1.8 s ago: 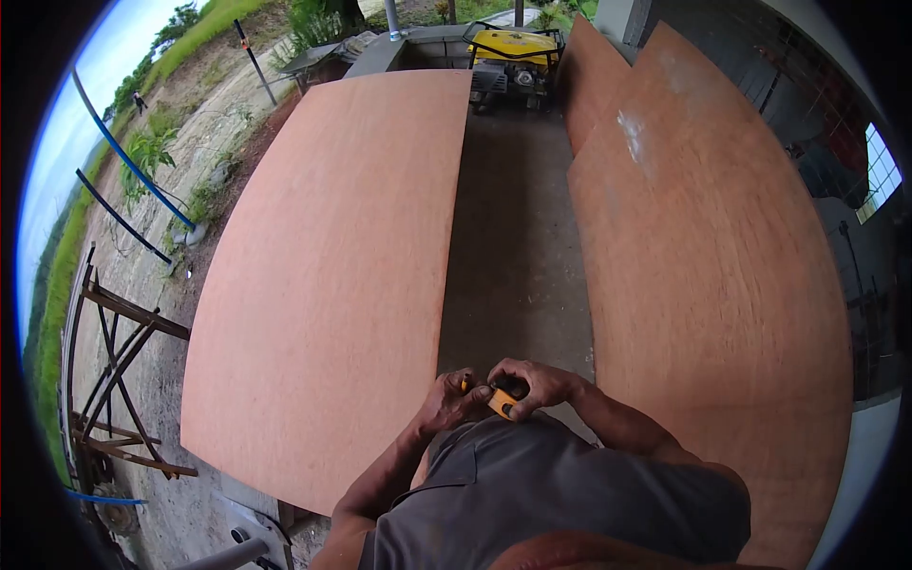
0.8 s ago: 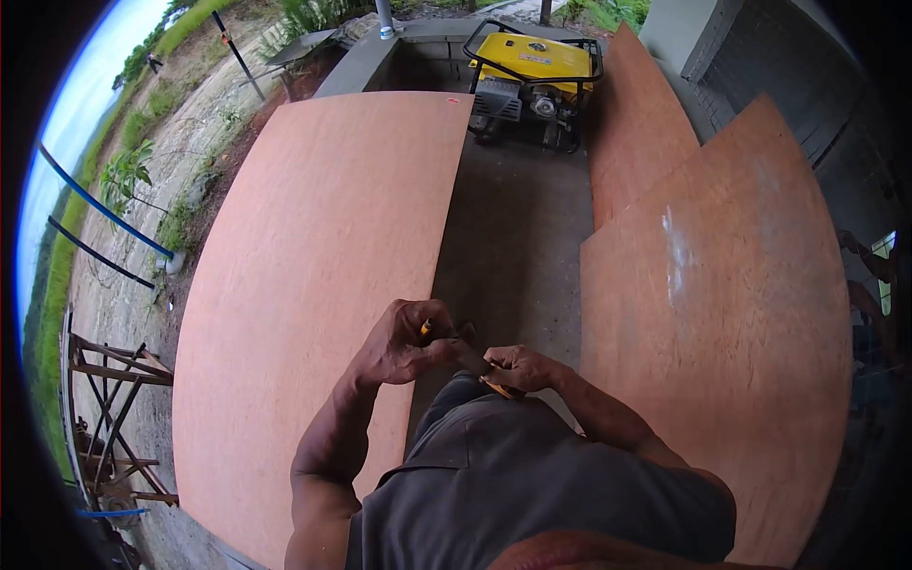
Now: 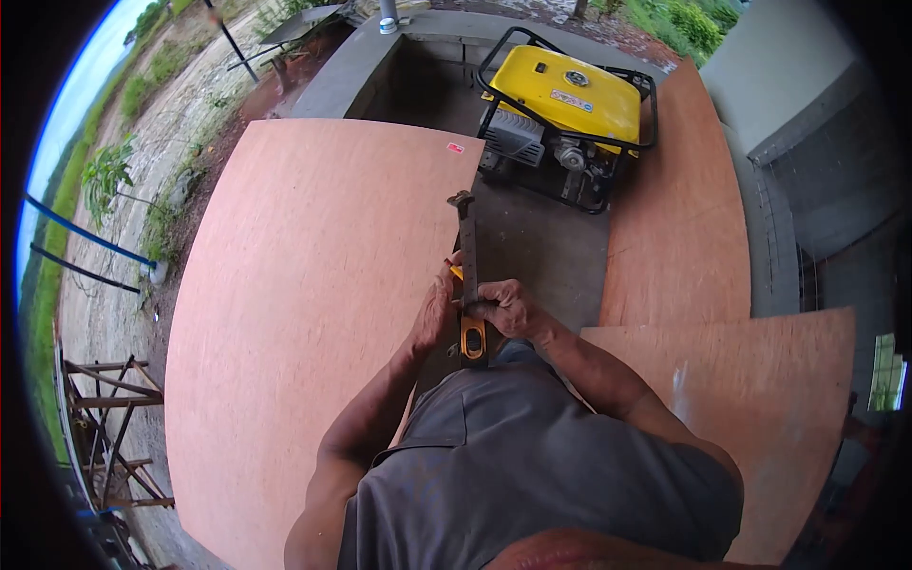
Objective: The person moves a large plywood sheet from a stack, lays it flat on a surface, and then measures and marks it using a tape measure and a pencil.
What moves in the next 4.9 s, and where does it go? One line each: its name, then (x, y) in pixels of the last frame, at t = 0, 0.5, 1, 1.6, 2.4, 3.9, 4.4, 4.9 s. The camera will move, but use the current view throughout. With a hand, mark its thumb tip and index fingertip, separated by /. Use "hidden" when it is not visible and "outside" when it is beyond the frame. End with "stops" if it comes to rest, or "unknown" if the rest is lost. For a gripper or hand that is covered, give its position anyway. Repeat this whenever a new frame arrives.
yellow and black tape measure: (473, 339) (448, 262) (437, 336) (482, 301) (507, 276) (523, 325) stops
yellow pencil: (455, 269) (454, 158) (469, 173) (469, 140) (480, 144) (476, 145) (495, 156) (489, 158)
left hand: (446, 279)/(462, 255) (464, 256)/(441, 249) (447, 329)/(433, 326) (486, 285)/(473, 296) (513, 261)/(500, 275) (527, 314)/(516, 321) (532, 308)/(517, 317) (535, 311)/(520, 318)
right hand: (474, 307)/(463, 305) (454, 166)/(455, 176) (471, 178)/(465, 178) (477, 149)/(470, 146) (484, 140)/(486, 141) (487, 149)/(492, 149) (503, 160)/(504, 158) (500, 161)/(503, 160)

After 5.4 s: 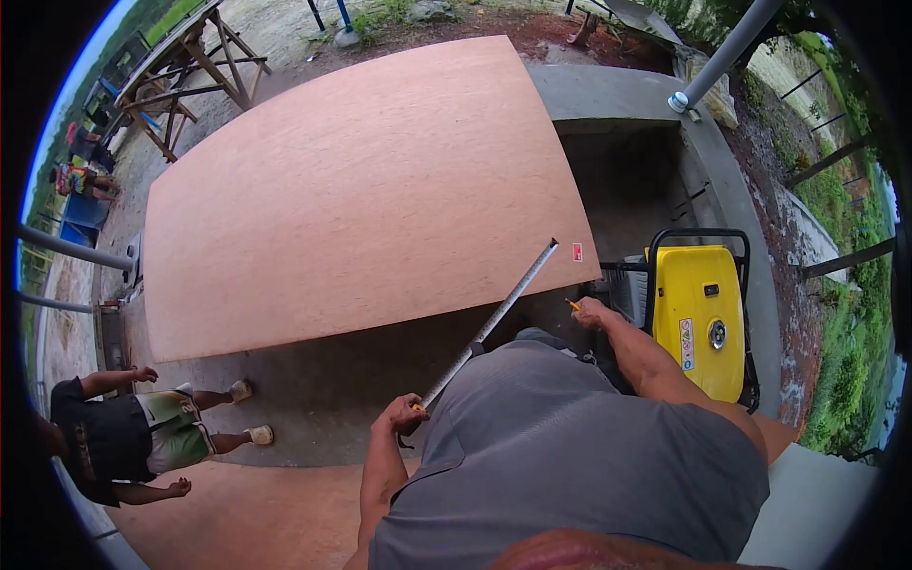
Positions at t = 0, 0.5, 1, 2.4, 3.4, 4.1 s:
yellow and black tape measure: (415, 412) (422, 321) (448, 311) (444, 305) (397, 312) (315, 326)
yellow pencil: (573, 305) (590, 315) (635, 297) (733, 185) (584, 285) (433, 319)
left hand: (425, 417)/(420, 403) (429, 328)/(424, 318) (456, 316)/(450, 311) (450, 313)/(445, 301) (407, 321)/(398, 310) (316, 325)/(315, 324)
right hand: (573, 316)/(578, 319) (587, 324)/(592, 326) (628, 302)/(625, 308) (724, 206)/(706, 201) (584, 293)/(582, 297) (423, 321)/(424, 324)

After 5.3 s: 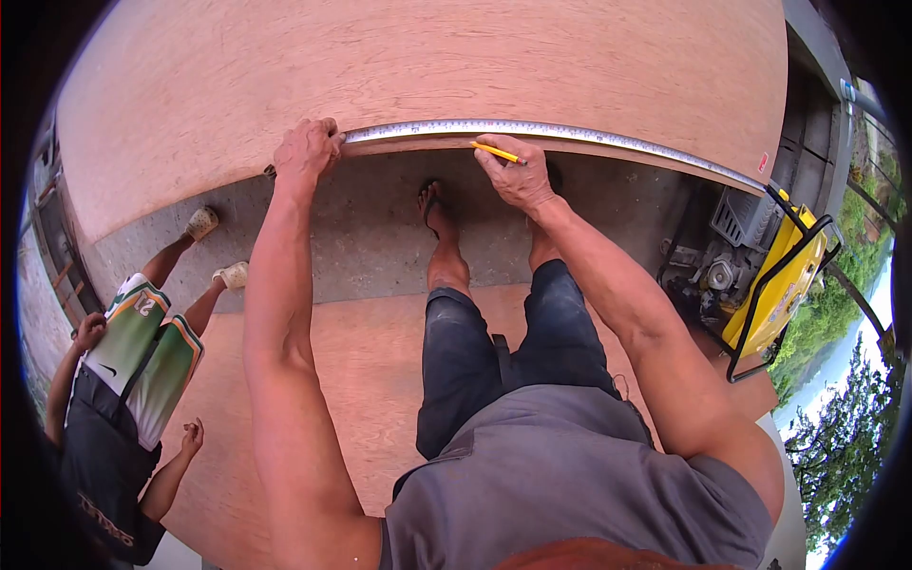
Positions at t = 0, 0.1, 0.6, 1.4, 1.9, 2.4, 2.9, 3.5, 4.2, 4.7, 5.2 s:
yellow and black tape measure: (338, 140) (328, 146) (320, 144) (325, 146) (328, 161) (327, 167) stops
yellow pencil: (497, 151) (480, 151) (425, 151) (416, 155) (420, 150) (419, 152) (613, 153) (622, 161) (634, 163) (606, 159) (437, 133)
left hand: (339, 136)/(330, 134) (328, 141)/(320, 140) (319, 145)/(311, 140) (323, 143)/(314, 141) (324, 159)/(315, 156) (326, 162)/(316, 164) (323, 164)/(316, 160) (314, 166)/(308, 163) stops
right hand: (481, 153)/(480, 143) (463, 153)/(463, 142) (410, 152)/(410, 141) (401, 156)/(400, 145) (404, 151)/(401, 141) (408, 160)/(412, 156) (597, 148)/(595, 160) (603, 153)/(600, 166) (614, 154)/(611, 166) (590, 164)/(580, 174) (416, 142)/(417, 138)

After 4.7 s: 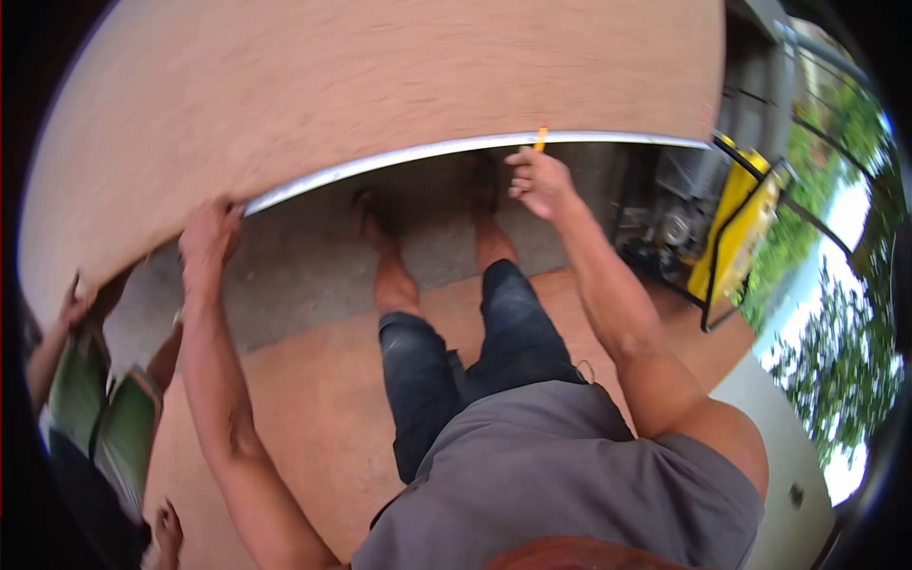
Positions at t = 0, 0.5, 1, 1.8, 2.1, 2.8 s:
yellow pencil: (540, 140) (348, 148) (334, 160) (331, 164) stops
right hand: (523, 147)/(513, 160) (327, 163)/(328, 158) (317, 172)/(315, 164) (315, 179)/(314, 171) stops

